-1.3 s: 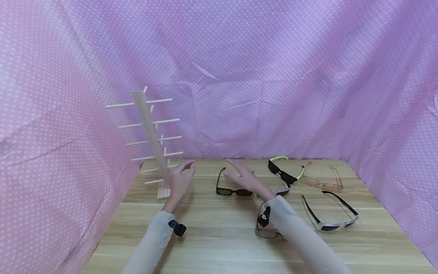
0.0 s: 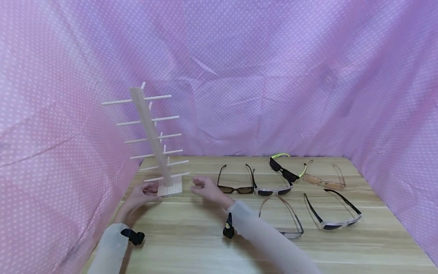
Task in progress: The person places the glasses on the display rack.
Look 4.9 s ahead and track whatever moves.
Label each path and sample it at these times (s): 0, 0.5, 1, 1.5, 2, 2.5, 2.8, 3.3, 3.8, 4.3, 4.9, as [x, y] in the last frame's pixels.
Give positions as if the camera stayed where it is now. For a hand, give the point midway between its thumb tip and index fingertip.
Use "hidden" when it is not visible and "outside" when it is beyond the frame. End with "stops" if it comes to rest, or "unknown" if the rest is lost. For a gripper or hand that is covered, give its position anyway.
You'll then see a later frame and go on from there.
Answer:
wooden glasses display rack: [153, 139] [153, 139] [159, 138] [179, 137] [190, 136] [194, 135] stops
left hand: [156, 194] [156, 193] [162, 192] [176, 190] [184, 189] [187, 188] [187, 188] [187, 188] [187, 191] [198, 188] [218, 183]
right hand: [189, 185] [183, 187] [181, 191] [196, 191] [205, 192] [208, 188] [208, 188] [209, 188] [209, 187] [216, 179] [246, 171]

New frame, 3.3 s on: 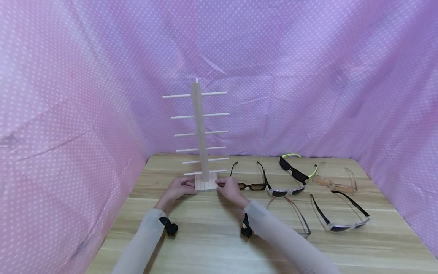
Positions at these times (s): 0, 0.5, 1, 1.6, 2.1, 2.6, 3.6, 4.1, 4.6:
left hand: [193, 186] [193, 190] [204, 187] [225, 182] [228, 181] [229, 182] stops
right hand: [215, 187] [215, 185] [223, 178] [252, 170] [262, 175] [263, 180] [262, 183] [262, 185] [262, 187]

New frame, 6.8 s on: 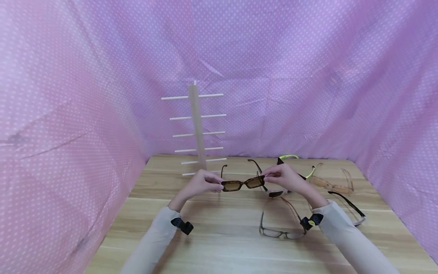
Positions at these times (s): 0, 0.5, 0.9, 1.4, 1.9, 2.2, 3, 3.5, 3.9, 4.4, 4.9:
brown tortoiseshell sunglasses: [244, 183] [231, 186] [220, 187] [210, 188] [205, 185] [204, 182] [203, 179] [203, 176] [203, 174] stops
left hand: [222, 187] [208, 192] [197, 193] [185, 194] [181, 190] [181, 187] [180, 182] [181, 179] [181, 176] stops
right hand: [262, 179] [249, 181] [239, 182] [229, 183] [223, 180] [222, 178] [219, 174] [219, 173] [218, 171] stops

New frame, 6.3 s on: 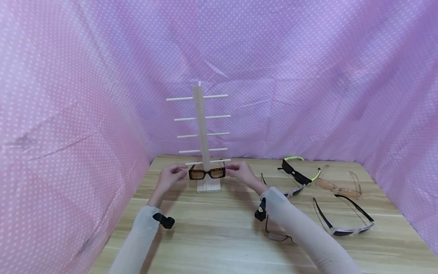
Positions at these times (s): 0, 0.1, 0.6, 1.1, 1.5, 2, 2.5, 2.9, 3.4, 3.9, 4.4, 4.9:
left hand: [184, 171] [184, 171] [190, 171] [211, 176] [233, 184] [252, 189] [262, 193] [265, 193] stops
right hand: [224, 170] [224, 170] [231, 171] [248, 170] [267, 173] [289, 175] [302, 179] [305, 180] [306, 184] [304, 186] [300, 188] [297, 191]

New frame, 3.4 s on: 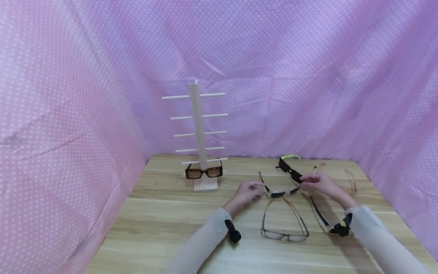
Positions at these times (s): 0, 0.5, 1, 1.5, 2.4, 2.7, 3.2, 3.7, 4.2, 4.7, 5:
clear-framed sunglasses with black arms: [287, 193] [287, 193] [283, 192] [281, 193] [274, 191] [272, 189] [268, 187] [262, 185] [257, 184] [251, 184] [249, 183]
left hand: [264, 191] [265, 191] [265, 192] [264, 194] [257, 191] [255, 189] [250, 186] [243, 183] [237, 183] [230, 183] [226, 182]
right hand: [302, 183] [301, 184] [297, 186] [294, 189] [289, 191] [289, 189] [285, 186] [281, 183] [277, 182] [271, 181] [269, 179]

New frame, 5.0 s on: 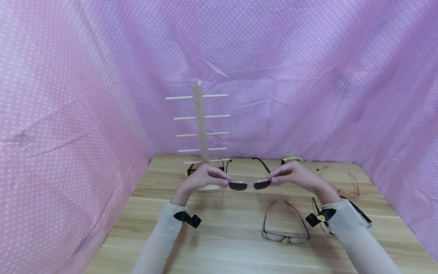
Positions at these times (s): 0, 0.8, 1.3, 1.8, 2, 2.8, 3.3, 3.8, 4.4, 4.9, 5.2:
clear-framed sunglasses with black arms: [250, 184] [234, 183] [223, 185] [216, 184] [213, 183] [210, 172] [210, 169] [207, 167] [207, 166] stops
left hand: [227, 183] [209, 184] [198, 186] [190, 184] [187, 182] [187, 170] [187, 168] [187, 164] stops
right hand: [271, 181] [253, 178] [242, 180] [236, 180] [232, 178] [227, 170] [226, 166] [224, 164] [223, 162] stops

